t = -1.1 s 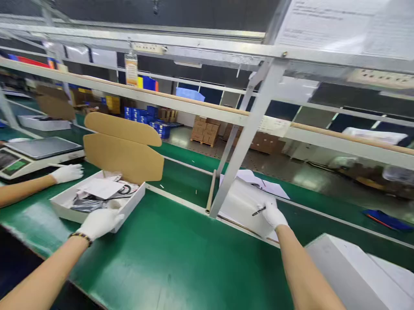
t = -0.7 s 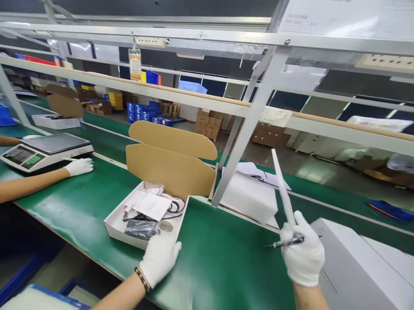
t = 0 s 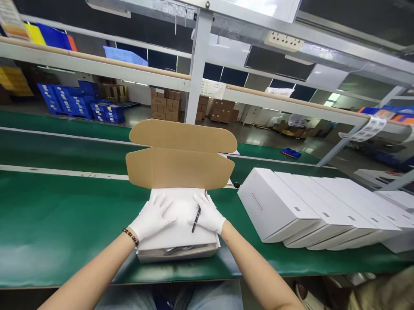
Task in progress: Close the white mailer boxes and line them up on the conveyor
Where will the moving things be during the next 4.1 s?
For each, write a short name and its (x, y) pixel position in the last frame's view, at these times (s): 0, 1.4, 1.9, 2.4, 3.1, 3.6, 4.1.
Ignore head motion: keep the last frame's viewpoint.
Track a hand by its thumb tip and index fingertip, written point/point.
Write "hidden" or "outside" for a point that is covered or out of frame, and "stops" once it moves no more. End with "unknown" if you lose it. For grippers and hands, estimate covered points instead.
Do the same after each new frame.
white mailer box: (178, 211) (179, 221) (176, 233) (178, 237) (176, 196) (175, 209) (177, 205)
white foam sheet: (178, 220) (179, 231) hidden hidden hidden hidden hidden
black marker pen: (196, 219) hidden (216, 220) (209, 251) (188, 217) (198, 219) (209, 221)
left hand: (176, 219)/(171, 201) (137, 224)/(143, 213) unknown
right hand: (188, 225)/(193, 198) (225, 189)/(213, 195) (202, 216)/(210, 208) (197, 250)/(198, 219) (186, 218)/(189, 201) unknown

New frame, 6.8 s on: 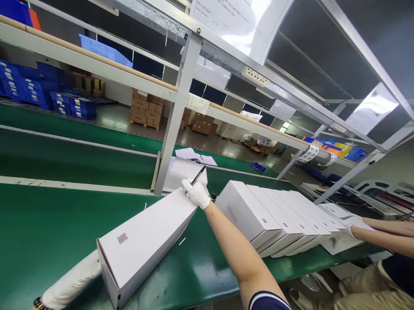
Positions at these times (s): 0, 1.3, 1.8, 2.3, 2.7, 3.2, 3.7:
white mailer box: (148, 241) hidden (230, 214) stops
white mailer box: hidden hidden hidden outside outside outside (115, 227)
white foam sheet: (181, 174) (181, 174) (181, 174) (186, 175) (186, 176) (165, 192) (118, 227)
black marker pen: (197, 177) hidden hidden (195, 177) (197, 176) (181, 201) (141, 264)

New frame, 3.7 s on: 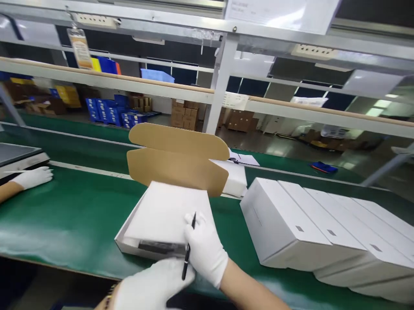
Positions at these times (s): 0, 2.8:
white mailer box: (169, 211) (184, 238)
black marker pen: (189, 246) (212, 240)
left hand: (181, 299)/(190, 270) (186, 271)/(188, 249)
right hand: (190, 237)/(182, 220) (201, 254)/(200, 225)

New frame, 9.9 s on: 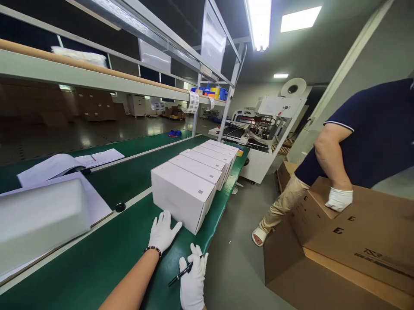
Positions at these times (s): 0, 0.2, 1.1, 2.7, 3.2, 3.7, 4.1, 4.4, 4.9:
black marker pen: (181, 274) (187, 266) (57, 217) (31, 255) outside outside outside outside outside
left hand: (179, 222)/(168, 212) (180, 235)/(177, 222) unknown
right hand: (185, 258)/(186, 263) (184, 254)/(188, 258) (42, 222)/(57, 216) outside/(27, 225) outside outside outside outside outside

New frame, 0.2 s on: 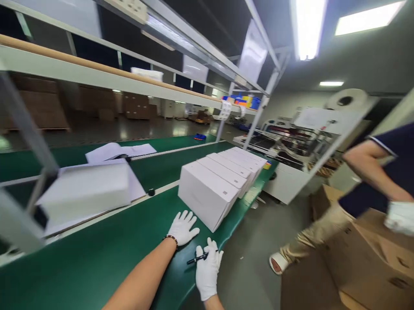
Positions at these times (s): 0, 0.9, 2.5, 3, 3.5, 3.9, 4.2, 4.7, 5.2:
white foam sheet: (87, 189) (96, 189) outside outside outside hidden hidden hidden hidden
black marker pen: (199, 257) (111, 188) (106, 207) (101, 243) (93, 295) outside outside (44, 297) (84, 299)
right hand: (199, 246)/(201, 251) (103, 190)/(111, 188) (83, 205)/(105, 187) (94, 203)/(79, 203) (58, 251)/(76, 251) outside outside outside/(23, 294) outside/(85, 299)

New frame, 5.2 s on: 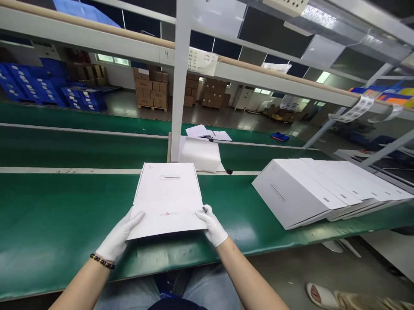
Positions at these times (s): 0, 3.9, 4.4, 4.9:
white mailer box: (168, 200) (283, 194) stops
black marker pen: (205, 209) hidden (249, 238) (251, 238)
left hand: (140, 209)/(138, 203) (261, 223)/(252, 208) (187, 196)/(182, 189) (99, 246)/(90, 242)

